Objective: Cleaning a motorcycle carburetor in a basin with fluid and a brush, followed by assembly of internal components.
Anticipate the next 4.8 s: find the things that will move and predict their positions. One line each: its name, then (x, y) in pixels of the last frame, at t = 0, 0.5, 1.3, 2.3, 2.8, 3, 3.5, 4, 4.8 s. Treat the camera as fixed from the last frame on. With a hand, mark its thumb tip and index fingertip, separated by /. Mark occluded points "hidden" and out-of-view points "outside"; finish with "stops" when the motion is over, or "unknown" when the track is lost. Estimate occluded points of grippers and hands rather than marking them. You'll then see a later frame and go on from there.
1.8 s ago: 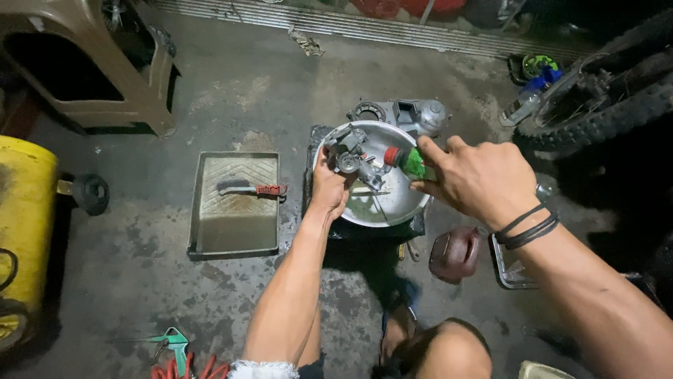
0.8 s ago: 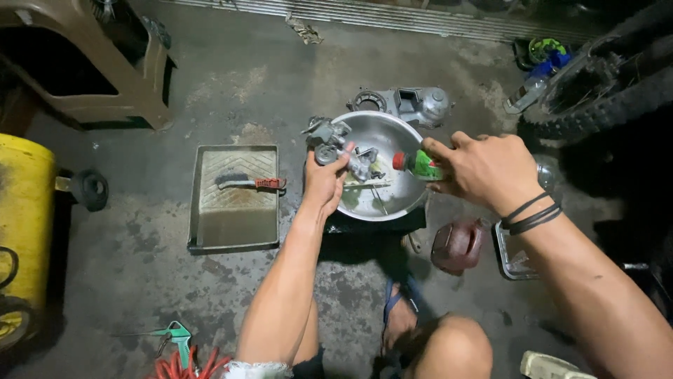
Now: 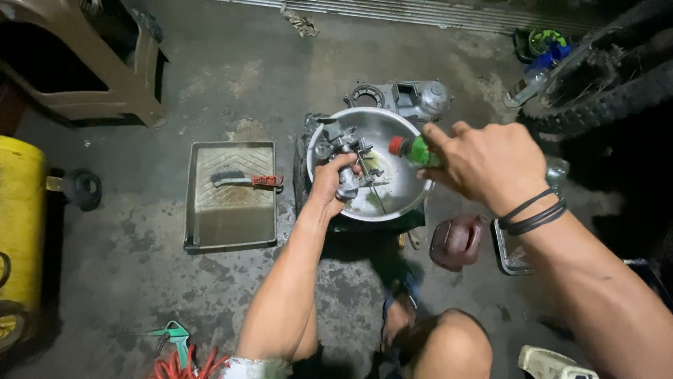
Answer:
grey metal carburetor: (341, 158) (341, 156) (346, 155) (347, 158) (358, 155) (360, 157) (363, 159) (363, 158) (368, 149)
green-labelled plastic bottle with red cap: (427, 153) (425, 155) (412, 152) (412, 152) (431, 147) (436, 146) (435, 159) (426, 163) (428, 171)
left hand: (353, 157)/(349, 157) (357, 160)/(350, 155) (370, 162)/(347, 150) (331, 141)/(345, 149) (364, 177)/(358, 128) (364, 180)/(358, 128) (381, 178)/(363, 135) (381, 177)/(364, 135) (356, 175)/(367, 135)
right hand: (431, 172)/(434, 130) (429, 172)/(431, 134) (419, 172)/(422, 130) (432, 163)/(421, 128) (433, 170)/(443, 120) (437, 169)/(451, 120) (441, 176)/(452, 133) (435, 181)/(444, 140) (440, 185)/(438, 146)

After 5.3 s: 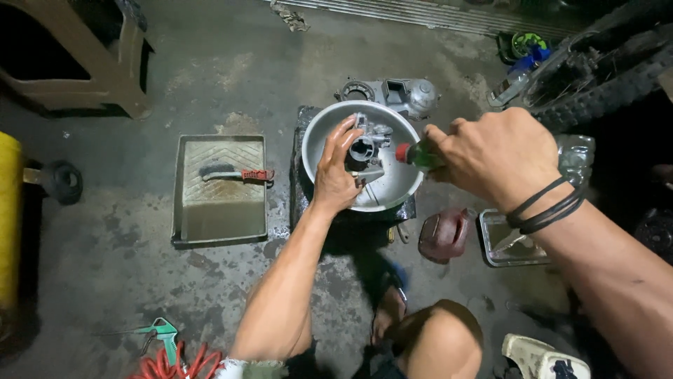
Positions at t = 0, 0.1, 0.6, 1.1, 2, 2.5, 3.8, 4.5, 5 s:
grey metal carburetor: (365, 149) (367, 153) (365, 155) (363, 158) (358, 161) (361, 167) (368, 166) (367, 155) (369, 153)
green-labelled plastic bottle with red cap: (429, 156) (431, 153) (424, 160) (436, 146) (429, 151) (423, 147) (436, 145) (449, 172) (446, 165)
left hand: (373, 168)/(361, 131) (383, 170)/(361, 131) (381, 177)/(357, 128) (373, 173)/(353, 133) (337, 143)/(350, 141) (352, 140)/(365, 147) (355, 157)/(356, 146) (387, 165)/(364, 137) (376, 167)/(365, 130)
right hand: (438, 170)/(448, 134) (436, 173)/(447, 128) (434, 179)/(443, 139) (438, 165)/(452, 121) (432, 175)/(441, 121) (428, 172)/(444, 124) (433, 169)/(465, 134) (462, 181)/(451, 139) (457, 182)/(452, 136)

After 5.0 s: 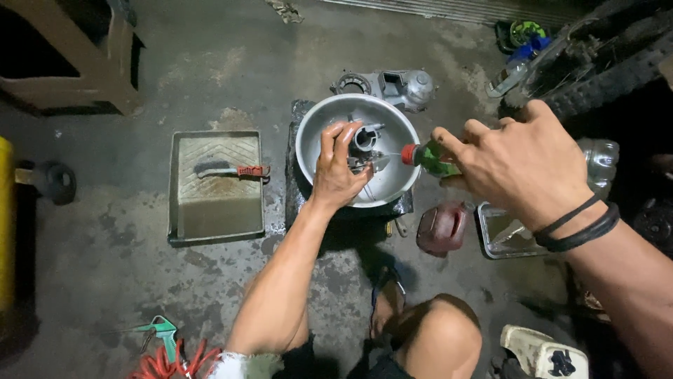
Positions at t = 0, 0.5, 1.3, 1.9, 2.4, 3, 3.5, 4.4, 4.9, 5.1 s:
grey metal carburetor: (363, 147) (373, 152) (373, 148) (378, 153) (382, 154) (384, 158) (378, 159) (343, 153) (333, 158) (328, 162)
green-labelled plastic bottle with red cap: (442, 159) (429, 153) (438, 143) (446, 137) (554, 123) (550, 122) (544, 129) (457, 147) (476, 161) (478, 164)
left hand: (371, 161)/(359, 124) (377, 171)/(368, 130) (376, 171)/(368, 122) (378, 174)/(380, 131) (378, 175)/(383, 133) (377, 180)/(389, 135) (376, 177)/(381, 134) (321, 138)/(334, 137) (320, 134)/(353, 148) (316, 135)/(346, 146)
right hand: (452, 176)/(448, 128) (451, 149)/(421, 117) (457, 135)/(438, 105) (461, 124)/(446, 98) (440, 128)/(437, 108) (431, 125)/(446, 132) (447, 120)/(424, 106) (432, 168)/(456, 125) (468, 150)/(477, 127) (463, 152)/(476, 129)

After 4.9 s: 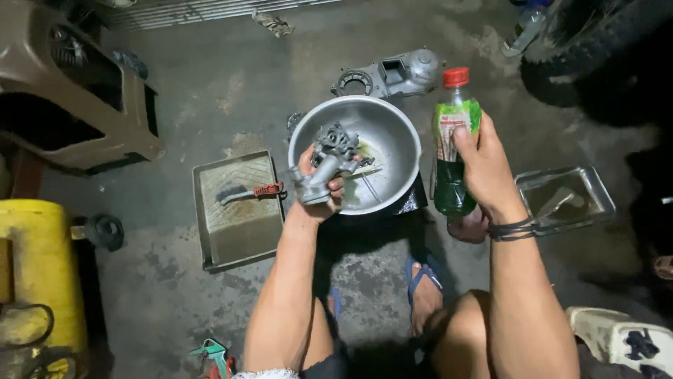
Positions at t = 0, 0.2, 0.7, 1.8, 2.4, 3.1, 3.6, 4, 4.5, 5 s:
grey metal carburetor: (328, 163) (324, 167) (331, 171) (319, 138) (321, 144) (321, 155) (324, 157) (313, 153) (309, 152) (306, 150)
green-labelled plastic bottle with red cap: (456, 145) (463, 147) (457, 140) (451, 117) (365, 124) (363, 115) (335, 109) (319, 122) stops
metal T-handle tool: (369, 187) (369, 187) (369, 187) (369, 187) (369, 187) (369, 187) (369, 187) (369, 187) (360, 187) (401, 177)
small cream-handled brush: (365, 173) (365, 173) (365, 173) (365, 173) (365, 173) (365, 173) (365, 173) (365, 173) (354, 159) (362, 170)
left hand: (310, 142)/(347, 148) (307, 144)/(339, 148) (306, 131)/(338, 161) (338, 141)/(300, 120) (347, 151)/(302, 125) (346, 161)/(312, 142) (347, 163)/(312, 140) (338, 159)/(304, 138) (334, 157)/(298, 139) (333, 157)/(300, 141)
right hand: (454, 131)/(464, 105) (450, 135)/(464, 107) (434, 147)/(458, 108) (445, 126)/(468, 76) (364, 138)/(391, 105) (362, 128)/(390, 95) (353, 134)/(375, 100) (360, 158)/(376, 150) (369, 172)/(382, 171) (413, 176)/(431, 188)

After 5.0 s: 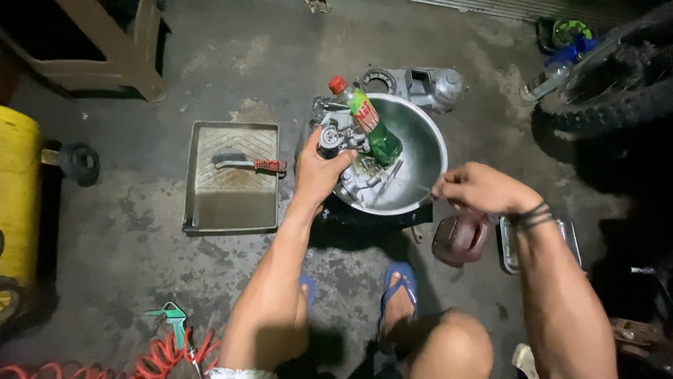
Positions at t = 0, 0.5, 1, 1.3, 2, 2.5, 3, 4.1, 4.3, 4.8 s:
grey metal carburetor: (339, 139) (349, 147) (359, 171) (360, 167) (360, 176) (360, 174) (365, 181) (366, 187) stops
metal T-handle tool: (429, 192) (484, 105) (425, 215) (441, 200) (467, 207) (415, 202) (438, 183) (488, 216) stops
left hand: (367, 155)/(333, 128) (368, 160)/(355, 142) (373, 167)/(358, 154) (374, 177)/(363, 139) (390, 193)/(377, 146) (386, 192)/(373, 145) (389, 200)/(377, 150) (388, 204)/(378, 153) stops
right hand: (442, 194)/(457, 210) (470, 140)/(468, 146) (400, 187)/(409, 189) (416, 177)/(423, 165) (431, 188)/(420, 185) (438, 181)/(443, 182) (440, 189)/(440, 170) (415, 198)/(403, 192) (415, 199)/(403, 193) (413, 204)/(401, 198)

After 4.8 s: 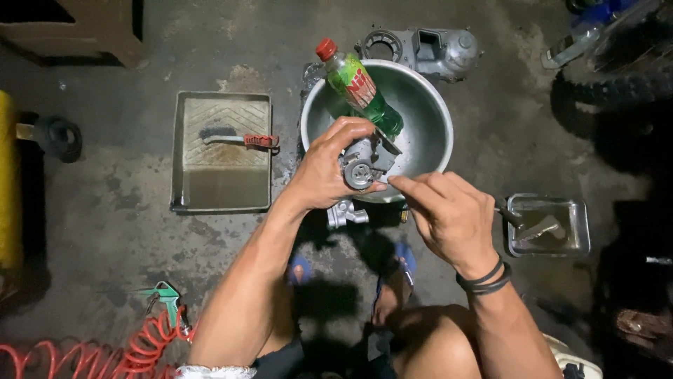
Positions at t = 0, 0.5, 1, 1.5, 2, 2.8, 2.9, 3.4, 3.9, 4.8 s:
metal T-handle tool: (498, 211) (504, 208) (507, 211) (506, 213) (508, 212) (506, 214) (504, 214) (510, 217) (506, 223) (398, 173)

